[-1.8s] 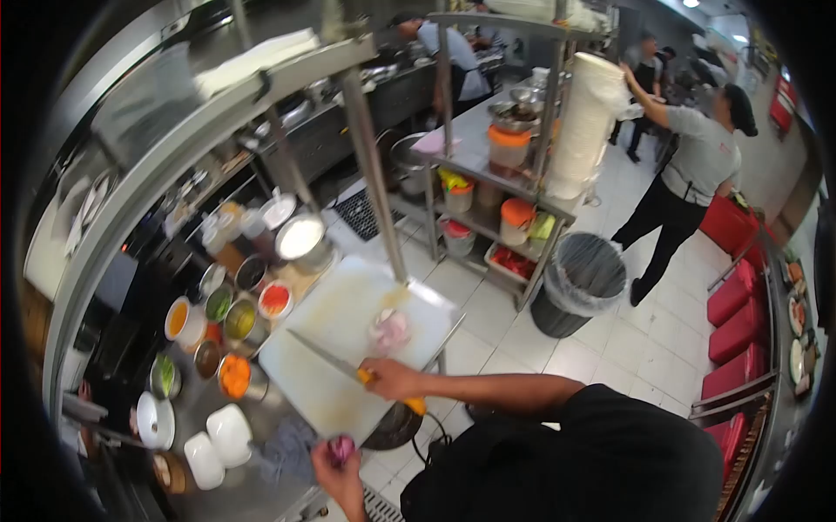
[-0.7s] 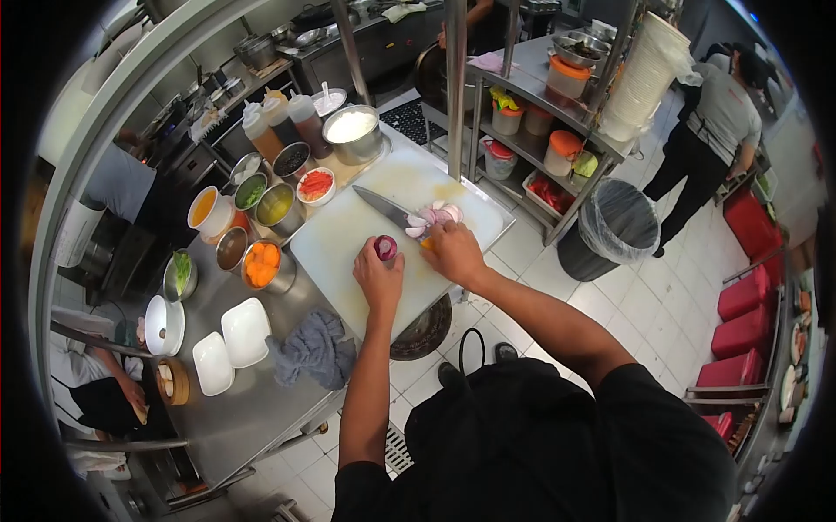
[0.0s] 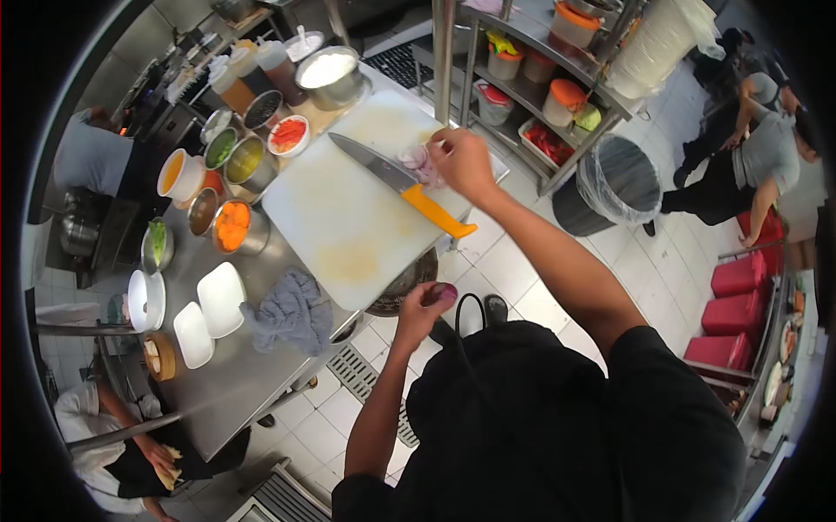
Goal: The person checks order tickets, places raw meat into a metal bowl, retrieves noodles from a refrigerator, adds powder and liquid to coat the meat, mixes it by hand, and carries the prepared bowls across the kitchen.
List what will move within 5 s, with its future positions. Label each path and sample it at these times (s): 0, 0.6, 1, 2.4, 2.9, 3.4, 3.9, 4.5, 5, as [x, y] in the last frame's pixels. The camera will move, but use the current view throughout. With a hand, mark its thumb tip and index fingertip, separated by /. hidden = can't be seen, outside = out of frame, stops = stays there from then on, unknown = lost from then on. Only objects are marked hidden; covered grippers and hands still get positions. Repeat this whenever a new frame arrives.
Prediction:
red onion: [444, 295] [405, 277] hidden hidden hidden hidden hidden hidden hidden
left hand: [450, 299]/[442, 286] [418, 290]/[393, 278] [461, 350]/[442, 357] [651, 157]/[639, 154] [696, 98]/[690, 93] [700, 17]/[693, 10] outside stops
right hand: [434, 148]/[436, 144] [608, 308]/[606, 306] [635, 334]/[634, 337] [673, 181]/[671, 183] [698, 191]/[699, 191] [714, 77]/[714, 72] [701, 5]/outside outside outside

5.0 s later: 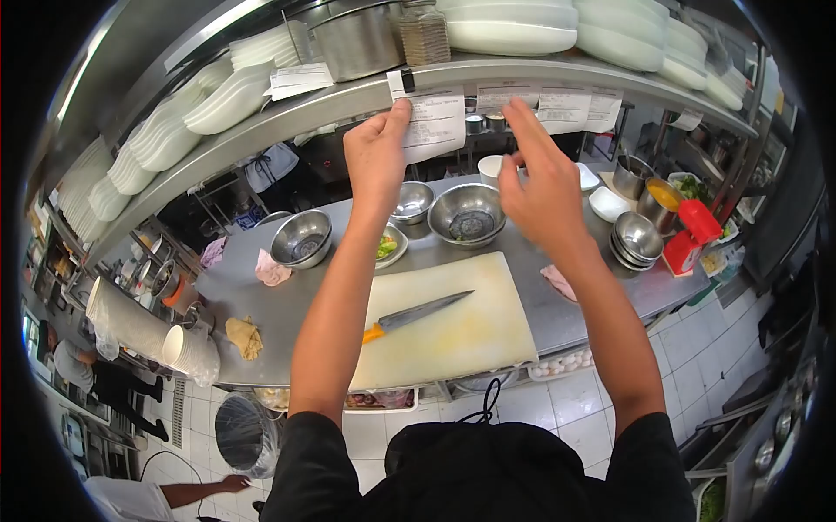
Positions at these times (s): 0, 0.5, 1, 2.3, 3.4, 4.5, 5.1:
stack of steel bowls: [636, 239] [636, 239] [636, 239] [636, 239] [638, 237] [619, 215] [639, 215]
steel mixing bowl: hidden hidden hidden hidden hidden [635, 254] [673, 238]
left hand: [401, 101]/[416, 116] [403, 103]/[419, 120] [402, 103]/[419, 115] [499, 227]/[492, 218] [623, 237]/[617, 237] [598, 223]/[593, 219] [619, 224]/[614, 222]
right hand: [514, 162]/[511, 115] [516, 353]/[518, 339] [513, 361]/[516, 346] [594, 373]/[594, 364] [659, 260]/[658, 262] [656, 246]/[659, 246] [692, 238]/[694, 239]

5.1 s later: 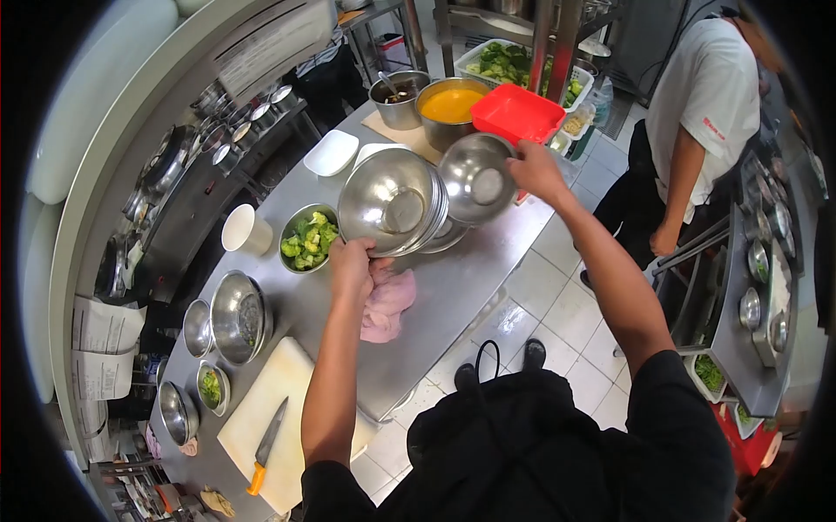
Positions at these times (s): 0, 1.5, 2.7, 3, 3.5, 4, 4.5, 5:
stack of steel bowls: [392, 201] [497, 154] hidden hidden hidden hidden hidden hidden
steel mixing bowl: [478, 179] [650, 160] [781, 201] [776, 168] [767, 161] [771, 163] [764, 159] [756, 141]
left hand: [368, 239]/[364, 234] [576, 169]/[564, 163] [773, 184]/[772, 181] [769, 155]/[767, 154] [761, 148]/[760, 146] [765, 152]/[764, 150] [759, 146]/[759, 144] [750, 127]/[749, 125]
right hand: [511, 162]/[516, 157] [667, 139]/[663, 134] [793, 245]/[794, 251] [793, 222]/[797, 229] [778, 221]/[782, 217] [778, 221]/[779, 218] [776, 219]/[782, 221] [784, 211]/[785, 217]

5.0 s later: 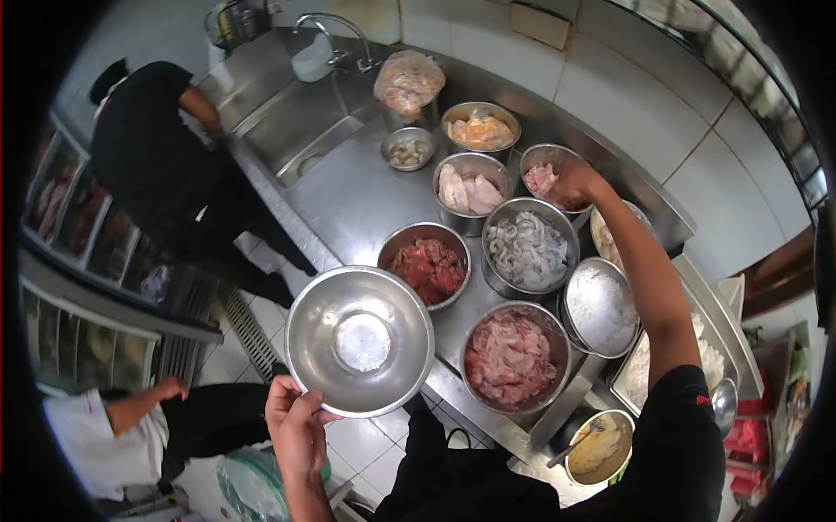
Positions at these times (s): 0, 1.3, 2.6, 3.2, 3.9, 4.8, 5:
steel mixing bowl: [359, 341] [350, 190] [324, 206] [372, 160] [464, 159] [451, 164] [457, 161]
handful of raw pink meat: [543, 179] [551, 178] [552, 192] [556, 194] [562, 109] [453, 173] [459, 172]
left hand: [314, 391]/[306, 384] [296, 219]/[292, 215] [279, 238]/[275, 236] [327, 170]/[324, 167] [432, 151]/[430, 149] [413, 167]/[404, 163] [421, 165]/[412, 162]
right hand: [554, 187]/[560, 179] [546, 171]/[552, 160] [553, 180]/[556, 182] [557, 196]/[559, 191] [557, 104]/[555, 91] [559, 180]/[563, 184] [567, 146]/[568, 147]

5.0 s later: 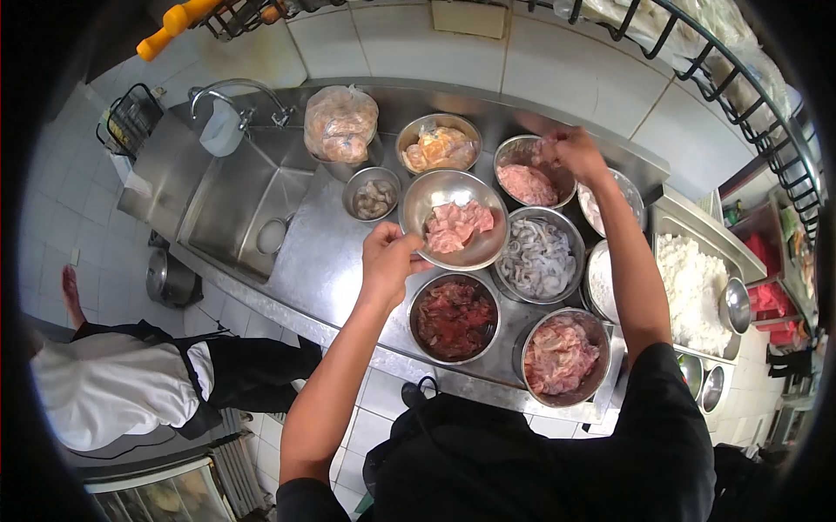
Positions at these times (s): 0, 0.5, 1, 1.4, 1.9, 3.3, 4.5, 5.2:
steel mixing bowl: [455, 219] [422, 240] [247, 248] [215, 252] [213, 266] outside outside outside
handful of raw pink meat: [457, 226] [426, 243] [251, 247] [216, 251] [214, 265] outside outside outside
left hand: [419, 237]/[409, 237] [381, 264]/[372, 265] [229, 279]/[227, 279] [204, 281]/[201, 280] [206, 294]/[204, 293] outside outside outside
right hand: [546, 150]/[547, 150] [432, 201]/[426, 196] [264, 160]/[273, 152] [244, 174]/[251, 173] [240, 166]/[244, 162] [229, 497]/[229, 495] unknown

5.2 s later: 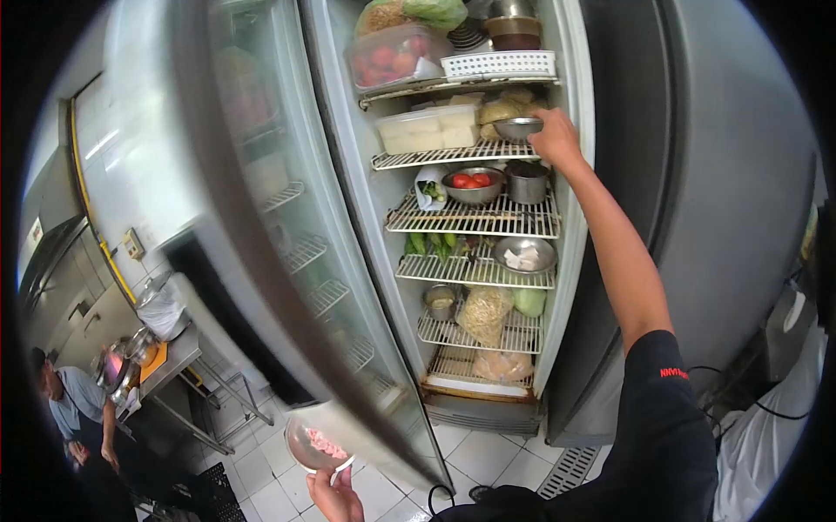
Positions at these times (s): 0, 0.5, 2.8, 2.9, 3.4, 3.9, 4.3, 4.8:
steel mixing bowl: [320, 440] [258, 417] [281, 500] [279, 500] [275, 500] [266, 497] [232, 450] [241, 454]
handful of raw pink meat: [325, 442] [263, 416] [288, 498] [287, 498] [282, 498] [274, 496] [237, 425] [249, 455]
glass refrigerator door: [261, 235] [260, 260] stops
small steel bowl of tofu pieces: [519, 129] [520, 130] [516, 131] [516, 131] [519, 203] [528, 206] stops
left hand: [328, 467]/[322, 457] [251, 434]/[253, 427] outside outside outside outside/[269, 517] [244, 469]/[244, 468] [260, 463]/[256, 466]
right hand: [537, 133]/[537, 115] [505, 114]/[510, 110] [522, 140]/[520, 128] [523, 142]/[520, 130] [530, 215]/[529, 200] [500, 149]/[509, 132] [504, 126]/[496, 105] [536, 108]/[523, 110]

